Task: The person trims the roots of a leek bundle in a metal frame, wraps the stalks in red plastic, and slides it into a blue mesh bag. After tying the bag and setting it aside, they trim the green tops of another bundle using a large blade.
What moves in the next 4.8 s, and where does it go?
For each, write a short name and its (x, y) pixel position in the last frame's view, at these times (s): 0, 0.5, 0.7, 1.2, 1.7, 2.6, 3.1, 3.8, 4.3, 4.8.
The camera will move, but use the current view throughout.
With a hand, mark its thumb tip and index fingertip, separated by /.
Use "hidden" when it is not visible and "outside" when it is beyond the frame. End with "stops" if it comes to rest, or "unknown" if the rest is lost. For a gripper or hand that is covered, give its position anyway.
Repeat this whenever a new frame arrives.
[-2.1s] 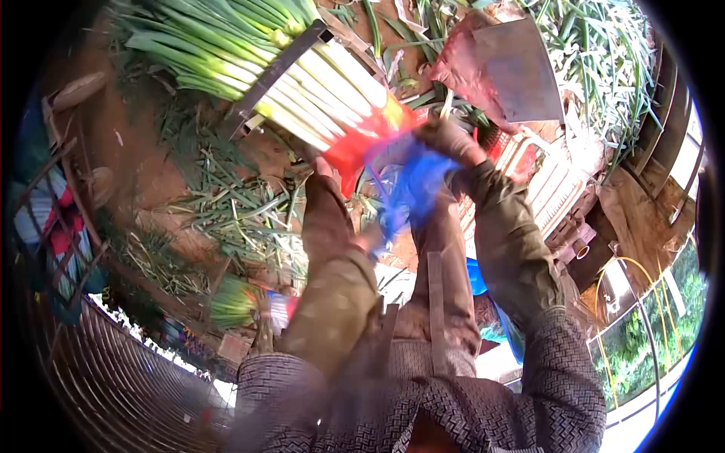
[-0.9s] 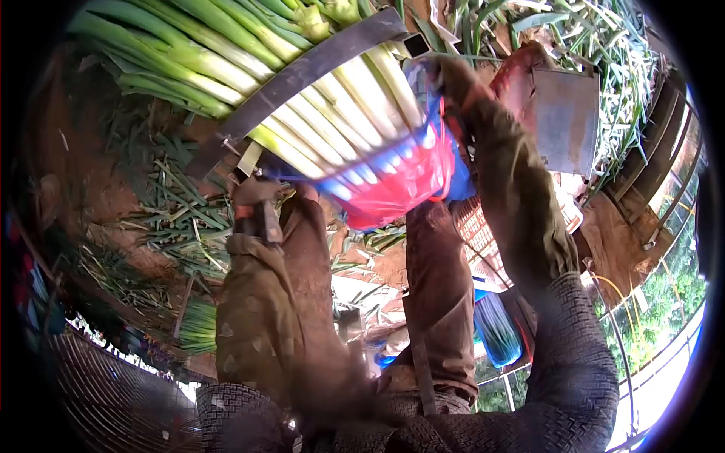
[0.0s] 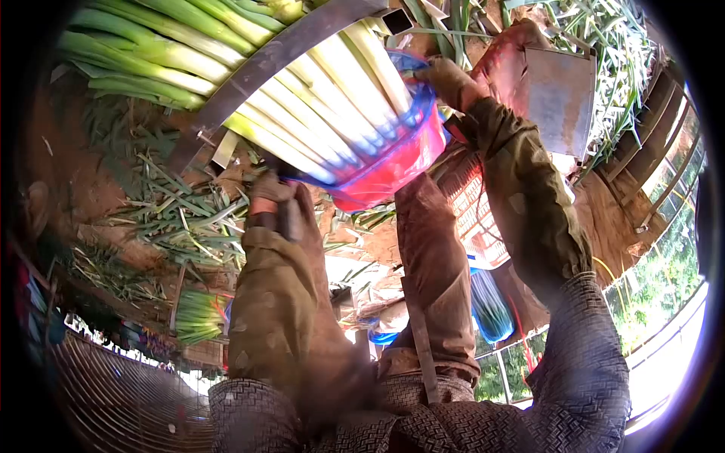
blue mesh bag with red drawstring: (372, 153) (372, 152) (354, 151) (354, 141) (342, 151) (366, 150) (360, 138) (349, 115) stops
left hand: (294, 178)/(281, 167) (304, 195)/(297, 166) (275, 163)/(275, 155) (287, 179)/(282, 160) (268, 190)/(255, 161) (298, 191)/(295, 168) unknown
right hand: (408, 70)/(404, 74) (415, 92)/(420, 84) (412, 75)/(411, 72) (403, 56)/(394, 59) (396, 71)/(396, 69) (405, 79)/(409, 76) unknown

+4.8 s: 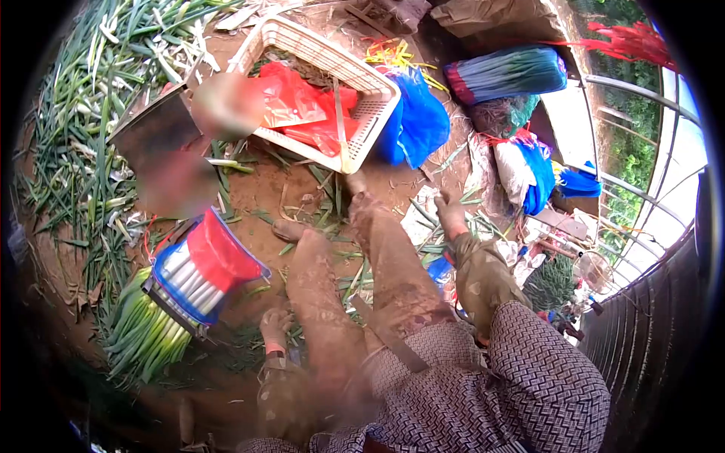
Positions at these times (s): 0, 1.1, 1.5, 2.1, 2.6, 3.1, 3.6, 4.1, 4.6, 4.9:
blue mesh bag with yellow drawstring: (413, 119) (413, 119) (415, 110) (438, 146) (360, 256) (270, 243) (295, 188) (316, 194) (345, 216) (349, 224)
left hand: (275, 311)/(275, 308) (382, 204)/(380, 203) (372, 222)/(371, 221) (415, 158)/(402, 159) (364, 301)/(348, 284) (313, 293)/(304, 276) (333, 269)/(321, 262) (330, 260)/(324, 253) (330, 268)/(325, 261) (346, 275)/(343, 271)
right hand: (435, 197)/(440, 192) (427, 118)/(431, 109) (421, 109)/(422, 113) (467, 200)/(463, 193) (410, 345)/(408, 340) (320, 255)/(323, 256) (314, 245)/(321, 248) (340, 249)/(357, 249) (364, 196)/(365, 204) (360, 204)/(363, 215)

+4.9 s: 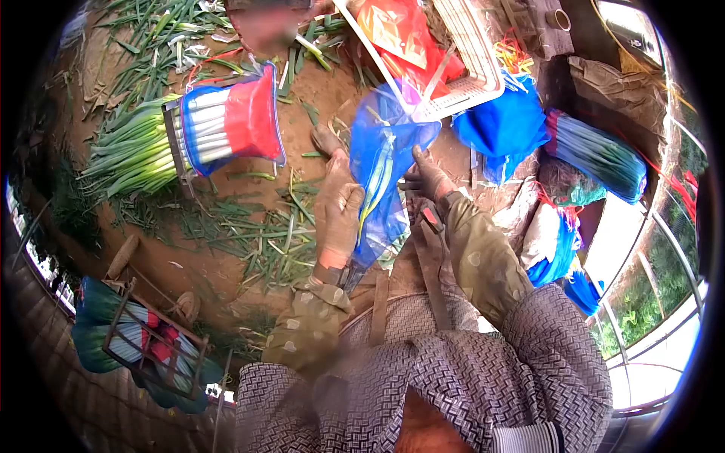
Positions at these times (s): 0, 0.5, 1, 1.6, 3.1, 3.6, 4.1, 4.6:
blue mesh bag with yellow drawstring: (385, 164) (336, 110) (372, 164) (359, 164) (270, 188) (231, 203) (205, 240) (185, 252)
left hand: (359, 195)/(358, 191) (390, 220)/(382, 209) (375, 205)/(366, 189) (326, 188)/(309, 174) (230, 226)/(231, 221) (187, 217)/(189, 214) (173, 224)/(173, 221) (174, 227)/(173, 224)
right hand: (411, 148)/(406, 162) (319, 131)/(306, 113) (405, 159)/(398, 184) (386, 177)/(381, 164) (361, 158)/(363, 155) (313, 188)/(306, 179) (335, 172)/(341, 146) (183, 240)/(185, 236)

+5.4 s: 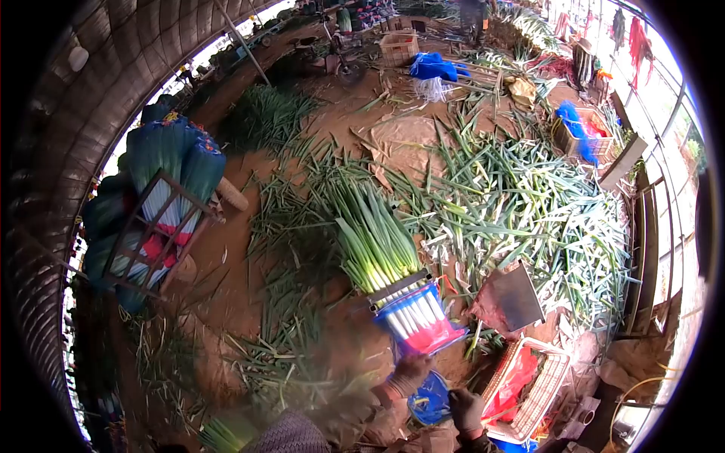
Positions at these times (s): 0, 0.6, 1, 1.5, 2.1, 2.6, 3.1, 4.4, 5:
blue mesh bag with yellow drawstring: (431, 399) (431, 393) (422, 396) (427, 394) (426, 390) (438, 390) (438, 371) (434, 362) (425, 344)
left hand: (427, 369)/(430, 366) (419, 369)/(420, 365) (436, 380)/(437, 378) (387, 365)/(388, 363) (359, 374)/(359, 371) (386, 381)/(385, 376) (393, 363)/(393, 359) (407, 344)/(409, 347) (390, 345)/(392, 348)
right hand: (450, 397)/(451, 393) (464, 406)/(469, 397) (436, 395)/(444, 391) (474, 409)/(475, 413) (472, 394)/(468, 396) (492, 392)/(499, 388) (497, 376)/(493, 379) (459, 345)/(455, 350) (450, 312)/(449, 315)

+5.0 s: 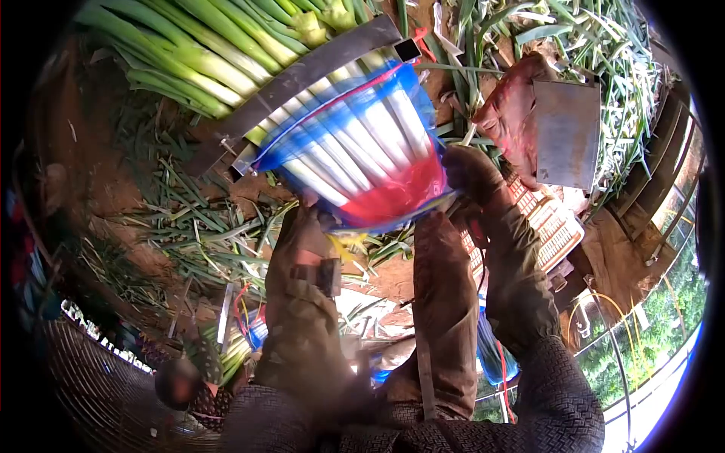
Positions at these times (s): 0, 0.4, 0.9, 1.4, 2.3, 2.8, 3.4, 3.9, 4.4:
blue mesh bag with yellow drawstring: (387, 213) (368, 186) (366, 175) (385, 190) (385, 186) (384, 184) (384, 186) (372, 161) (380, 180)
left hand: (310, 204)/(317, 200) (277, 181)/(288, 181) (273, 166)/(290, 168) (326, 210)/(328, 202) (314, 211)/(320, 193) (306, 204)/(303, 192) (321, 200)/(319, 182) (278, 185)/(274, 173) (306, 203)/(307, 191)
right hand: (449, 143)/(448, 154) (432, 92)/(432, 96) (421, 87)/(416, 94) (424, 129)/(431, 139) (410, 102)/(417, 112) (422, 114)/(422, 119) (421, 100)/(417, 99) (417, 69)/(413, 73) (413, 102)/(415, 109)

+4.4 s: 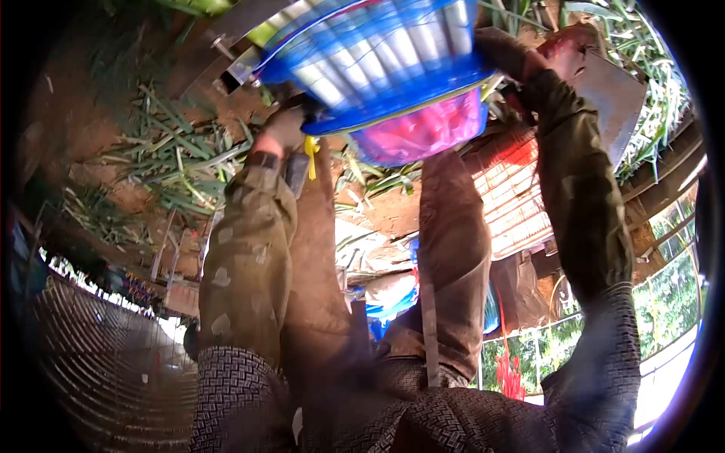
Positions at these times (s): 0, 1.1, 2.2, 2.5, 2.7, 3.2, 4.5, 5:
blue mesh bag with yellow drawstring: (402, 108) (380, 61) (388, 58) stops
long metal blade: hidden hidden hidden hidden hidden hidden (489, 246) (519, 321)
left hand: (311, 126)/(312, 112) (257, 103)/(242, 87) (272, 239)/(275, 215) (222, 279)/(220, 261) (230, 298)/(227, 288) (247, 308)/(246, 300) (257, 298)/(253, 284) (181, 278)/(174, 266)
right hand: (462, 28)/(462, 37) outside (447, 262)/(444, 261) (287, 300)/(298, 289) (282, 288)/(292, 281) (378, 327)/(376, 327) (478, 249)/(474, 244) (462, 322)/(462, 317)

